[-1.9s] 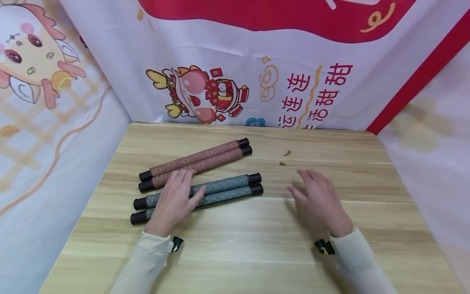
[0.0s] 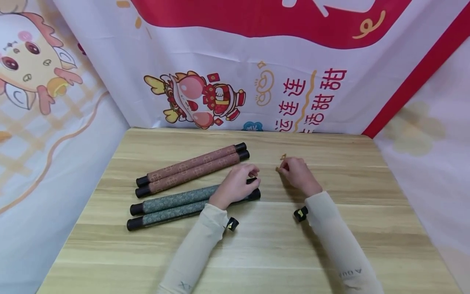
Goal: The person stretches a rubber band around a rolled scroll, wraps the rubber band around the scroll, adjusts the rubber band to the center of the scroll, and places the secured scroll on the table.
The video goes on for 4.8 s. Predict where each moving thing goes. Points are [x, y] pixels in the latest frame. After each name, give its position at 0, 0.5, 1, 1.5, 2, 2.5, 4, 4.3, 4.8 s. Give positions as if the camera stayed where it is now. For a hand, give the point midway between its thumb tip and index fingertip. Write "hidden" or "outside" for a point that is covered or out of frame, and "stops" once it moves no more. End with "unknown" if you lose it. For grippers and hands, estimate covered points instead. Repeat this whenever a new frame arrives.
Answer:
yellow rubber band: [278, 169] [268, 173] [263, 177] [263, 180] [262, 181] [263, 180] [261, 177] [262, 178] [265, 171]
left hand: [256, 176] [253, 174] [257, 179] [258, 180] [257, 180] [258, 180] [255, 179] [255, 179] [245, 179]
right hand: [275, 170] [266, 174] [262, 180] [261, 182] [260, 182] [259, 182] [259, 179] [260, 178] [274, 168]

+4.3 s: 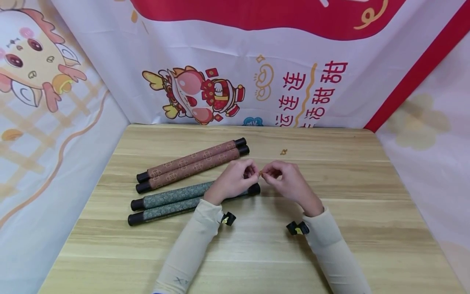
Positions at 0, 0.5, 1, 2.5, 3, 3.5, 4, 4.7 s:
left hand: [253, 174] [243, 175] [253, 176] [250, 172] [248, 171] [253, 173] [255, 175] [240, 169]
right hand: [259, 174] [273, 164] [262, 170] [262, 170] [261, 171] [256, 176] [256, 175] [277, 165]

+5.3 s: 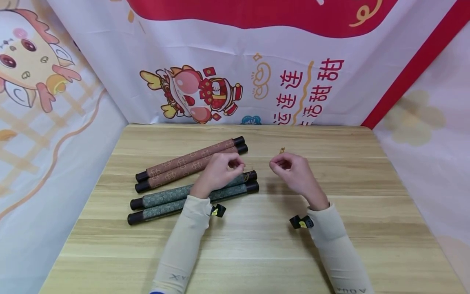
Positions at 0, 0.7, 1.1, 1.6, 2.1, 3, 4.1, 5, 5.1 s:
yellow rubber band: [248, 173] [250, 173] [252, 173] [257, 169] [257, 169] [256, 174] [264, 187] stops
left hand: [241, 167] [247, 168] [248, 167] [254, 168] [254, 169] [255, 178] [224, 186] [226, 190] [227, 190]
right hand: [267, 164] [251, 173] [252, 173] [247, 169] [246, 165] [245, 173] [255, 183] stops

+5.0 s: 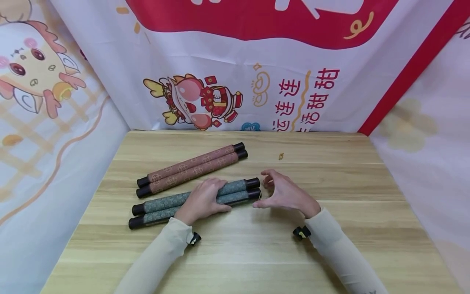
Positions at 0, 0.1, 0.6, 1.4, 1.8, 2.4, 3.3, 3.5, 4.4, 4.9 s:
green patterned scroll: [197, 202] [198, 202] [203, 202] [205, 201] [205, 201] [206, 202] [205, 200] [205, 201] [205, 199] [199, 188]
yellow rubber band: [261, 190] [260, 190] [256, 187] [251, 185] [248, 187] [251, 186] [252, 185] [250, 185] [242, 186] [251, 173]
left hand: [227, 194] [228, 194] [231, 195] [234, 193] [234, 194] [236, 193] [235, 188] [234, 189] [246, 187] [238, 168]
right hand: [254, 188] [252, 187] [246, 187] [247, 185] [247, 182] [249, 188] [253, 199] [251, 197] [236, 190] [247, 201]

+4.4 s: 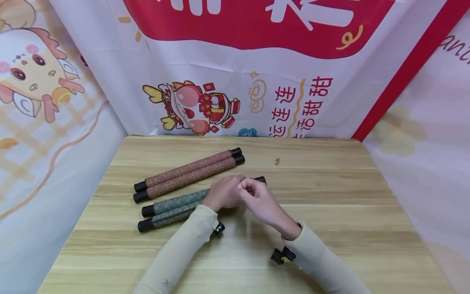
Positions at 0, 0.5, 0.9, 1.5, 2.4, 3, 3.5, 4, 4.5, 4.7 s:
green patterned scroll: [203, 203] [198, 190] [189, 187] [193, 187] [195, 204] [196, 204] [204, 199] stops
yellow rubber band: [240, 189] [248, 176] [236, 178] [237, 191] [246, 188] [239, 190] [242, 185] [242, 186] [240, 186] [238, 189]
left hand: [243, 191] [236, 171] [227, 160] [234, 163] [230, 174] [232, 176] [249, 178] [251, 185] [251, 185] [248, 188]
right hand: [234, 193] [245, 204] [240, 207] [232, 214] [253, 196] [251, 188] [248, 170] [251, 170] stops

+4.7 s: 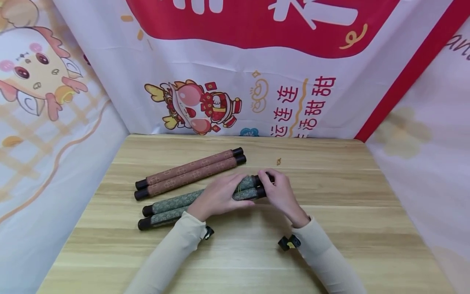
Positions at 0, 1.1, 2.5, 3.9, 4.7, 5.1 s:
yellow rubber band: [239, 189] [232, 194] hidden hidden [215, 198] [212, 202]
left hand: [249, 188] [242, 193] [238, 194] [239, 190] [222, 197] [216, 199]

